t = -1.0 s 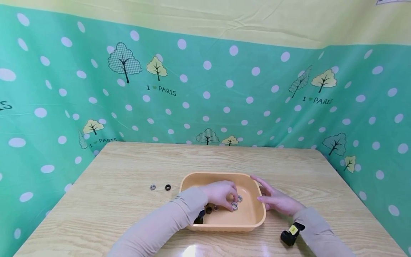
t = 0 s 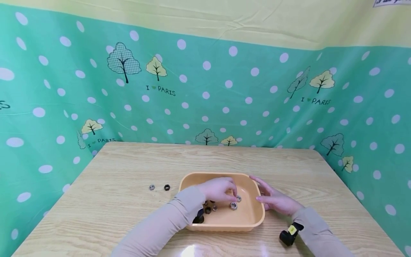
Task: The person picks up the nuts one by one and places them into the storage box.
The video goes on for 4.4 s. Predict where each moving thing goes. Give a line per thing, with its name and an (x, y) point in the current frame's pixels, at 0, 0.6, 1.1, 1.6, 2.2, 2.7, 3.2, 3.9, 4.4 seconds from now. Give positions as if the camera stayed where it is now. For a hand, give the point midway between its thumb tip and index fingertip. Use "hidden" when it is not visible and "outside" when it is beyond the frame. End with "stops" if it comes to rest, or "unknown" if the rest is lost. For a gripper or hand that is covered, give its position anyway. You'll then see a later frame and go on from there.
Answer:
left hand: (235, 202) (236, 200) (236, 194) (225, 179) (211, 177) (199, 178) (181, 178) (156, 181) (146, 183)

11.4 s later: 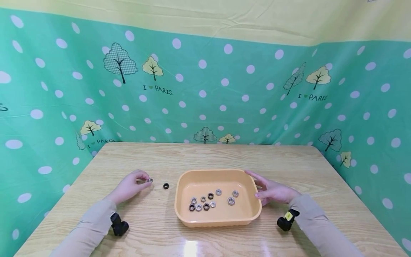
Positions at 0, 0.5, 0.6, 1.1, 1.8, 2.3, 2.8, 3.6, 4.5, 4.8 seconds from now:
silver hex nut: (150, 180) (150, 178) (151, 177) (155, 177) (161, 175) (168, 171) (181, 169) (209, 166) (227, 168) (230, 169)
left hand: (147, 184) (147, 182) (148, 182) (152, 180) (158, 178) (166, 175) (178, 172) (207, 169) (225, 171) (229, 171)

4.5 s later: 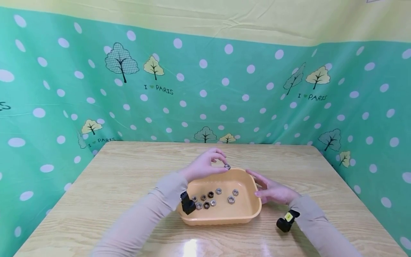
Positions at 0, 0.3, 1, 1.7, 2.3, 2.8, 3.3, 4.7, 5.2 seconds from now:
silver hex nut: (227, 167) (231, 168) (233, 173) (236, 186) (237, 192) (238, 195) (239, 197) stops
left hand: (226, 169) (230, 170) (232, 176) (235, 189) (236, 197) (237, 200) (237, 201) (239, 199) (237, 195)

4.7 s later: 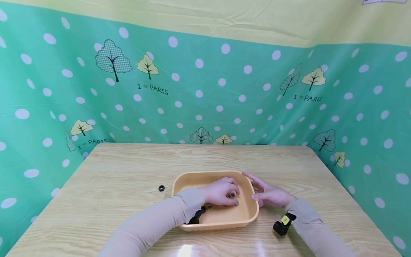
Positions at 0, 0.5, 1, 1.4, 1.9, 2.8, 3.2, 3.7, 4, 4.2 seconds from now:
left hand: (236, 202) (234, 198) (233, 194) (231, 191) (220, 183) (196, 175) (179, 174) (164, 179) (159, 183) (158, 183)

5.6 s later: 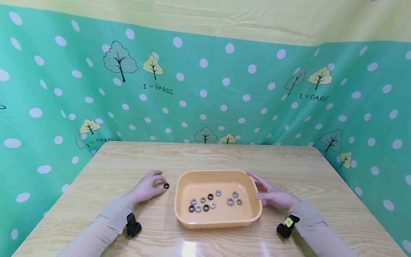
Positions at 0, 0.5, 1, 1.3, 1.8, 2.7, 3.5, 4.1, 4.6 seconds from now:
black hex nut: (166, 186) (166, 185) (167, 183) (167, 179) (167, 176) (169, 170) (184, 164) (200, 160) (216, 158)
left hand: (162, 189) (163, 188) (164, 186) (164, 182) (164, 180) (166, 172) (181, 166) (199, 162) (214, 161)

